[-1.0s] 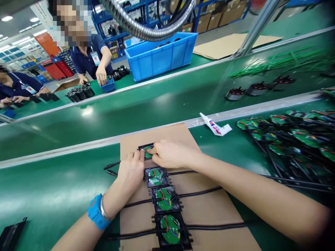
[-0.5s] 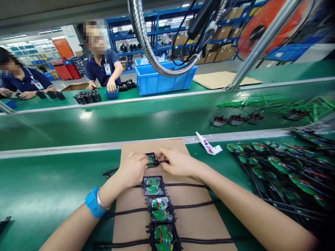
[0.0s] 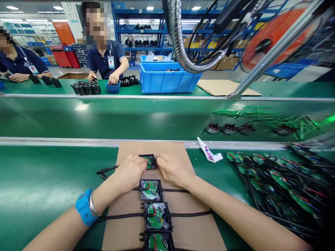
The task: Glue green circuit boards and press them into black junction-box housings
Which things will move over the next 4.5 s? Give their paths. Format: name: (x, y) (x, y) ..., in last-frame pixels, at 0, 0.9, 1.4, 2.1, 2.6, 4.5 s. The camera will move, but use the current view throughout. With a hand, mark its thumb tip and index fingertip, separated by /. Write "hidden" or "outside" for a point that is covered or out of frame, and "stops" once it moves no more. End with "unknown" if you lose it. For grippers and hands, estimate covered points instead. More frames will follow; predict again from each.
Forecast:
black housing with wired circuit board: (149, 162) (150, 161) (150, 161) (139, 158) (144, 162) hidden
black housing with wired circuit board: (158, 242) (158, 242) (158, 242) (158, 242) (154, 247) hidden
left hand: (143, 169)/(147, 169) (139, 170)/(152, 164) (140, 170)/(153, 162) (132, 159)/(134, 162) outside outside
right hand: (161, 161)/(159, 168) (160, 160)/(158, 163) (158, 160)/(157, 162) (135, 165)/(138, 165) outside (64, 168)/(65, 157)

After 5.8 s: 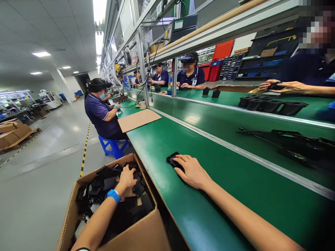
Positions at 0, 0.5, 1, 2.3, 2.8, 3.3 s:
left hand: (135, 175)/(134, 170) (134, 180)/(132, 174) (131, 184)/(128, 178) unknown
right hand: (177, 167)/(173, 160) (177, 167)/(173, 160) (177, 167)/(173, 160) (128, 177)/(128, 172) (115, 174)/(118, 168) unknown

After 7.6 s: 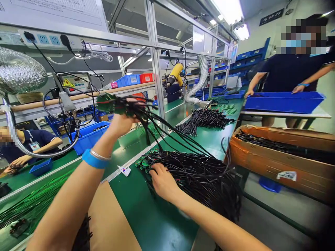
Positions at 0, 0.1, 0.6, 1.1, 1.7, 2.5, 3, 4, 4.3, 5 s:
bunch of cabled green circuit boards: hidden (94, 92) (57, 180) (20, 219) outside outside outside hidden hidden hidden
right hand: (154, 180)/(150, 178) (151, 194)/(149, 184) (154, 189)/(150, 190) (117, 172)/(114, 154) (96, 181)/(93, 177) (57, 167)/(65, 174) (136, 152)/(136, 153) (92, 208)/(93, 206) (90, 207)/(90, 207) outside/(90, 240)

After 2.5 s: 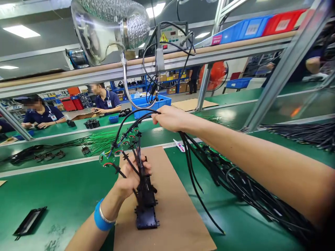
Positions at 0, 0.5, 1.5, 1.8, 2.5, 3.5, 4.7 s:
green circuit board with cables: hidden hidden (155, 191) (155, 191) (153, 187) (144, 168) (138, 163)
bunch of cabled green circuit boards: (121, 148) (135, 189) hidden hidden hidden hidden hidden
left hand: (131, 180)/(143, 154) (128, 209)/(134, 185) (124, 163)/(124, 170) (122, 163)/(122, 166) (135, 192)/(134, 193) (129, 174)/(128, 178) (125, 164)/(127, 165)
right hand: (153, 118)/(156, 126) (225, 133)/(230, 134) (153, 160)/(153, 159) (151, 159)/(151, 159) (154, 184)/(156, 179) (156, 167)/(157, 172) (158, 158)/(157, 160)

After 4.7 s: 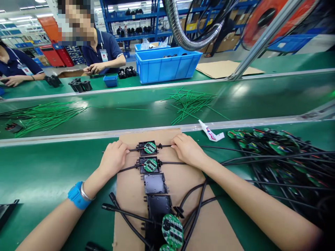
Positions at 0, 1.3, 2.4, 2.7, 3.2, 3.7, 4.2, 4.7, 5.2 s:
green circuit board with cables: (173, 230) (155, 186) (153, 178) stops
green circuit board with cables: (167, 248) (167, 248) (174, 216) (160, 207) (149, 204) stops
green circuit board with cables: hidden hidden outside outside outside outside outside (157, 244) (160, 244)
left hand: (126, 150)/(128, 151) (135, 185)/(137, 186) (149, 209)/(154, 205) (138, 204)/(142, 201) (128, 212)/(132, 206) (124, 247)/(133, 250) (126, 225)/(127, 229) (124, 239)/(126, 246) (125, 179)/(126, 180)
right hand: (174, 145)/(172, 147) (173, 178)/(169, 181) (191, 215)/(186, 211) (175, 204)/(171, 200) (168, 208)/(165, 199) outside/(181, 250) outside (190, 225)/(195, 238) (174, 170)/(170, 171)

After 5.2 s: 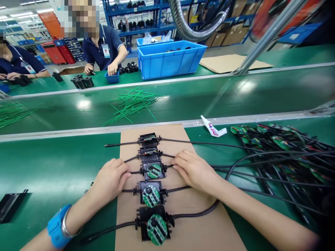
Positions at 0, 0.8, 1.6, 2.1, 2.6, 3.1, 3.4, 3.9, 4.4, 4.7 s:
white glue tube: (213, 129) (213, 129) (213, 129) (205, 123) (163, 141) (156, 149) (152, 138) (153, 139) (156, 139) (155, 135)
left hand: (127, 171)/(128, 172) (125, 160)/(124, 161) (127, 144)/(125, 142) (142, 144)/(142, 143) (161, 148)/(154, 157) (155, 151)/(156, 156) (153, 143)/(154, 147) (159, 151)/(159, 154) (165, 151)/(160, 152) (162, 140)/(157, 142)
right hand: (175, 164)/(171, 165) (174, 149)/(172, 150) (174, 137)/(171, 135) (195, 122)/(198, 124) (162, 144)/(162, 145) (158, 149)/(164, 161) (166, 158)/(160, 145) (162, 154)/(167, 156) (162, 145)/(165, 153) (157, 141)/(151, 136)

